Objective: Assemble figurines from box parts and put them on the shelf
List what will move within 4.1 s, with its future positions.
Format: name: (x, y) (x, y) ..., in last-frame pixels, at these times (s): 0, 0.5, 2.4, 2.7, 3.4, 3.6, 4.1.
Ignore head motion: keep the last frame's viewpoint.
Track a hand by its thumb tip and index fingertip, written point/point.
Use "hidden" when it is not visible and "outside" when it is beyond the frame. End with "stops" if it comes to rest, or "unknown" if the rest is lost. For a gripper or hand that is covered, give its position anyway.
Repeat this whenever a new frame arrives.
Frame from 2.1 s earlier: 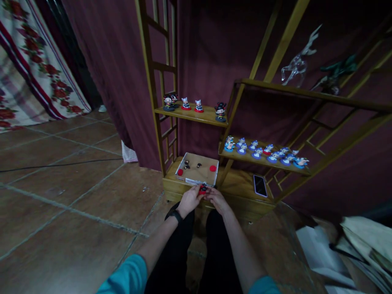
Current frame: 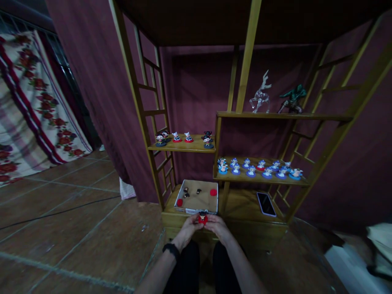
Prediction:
left hand: (205, 226)/(206, 218) (207, 226)/(203, 221) (210, 230)/(205, 227) (210, 230)/(206, 227) (209, 225)/(207, 223) stops

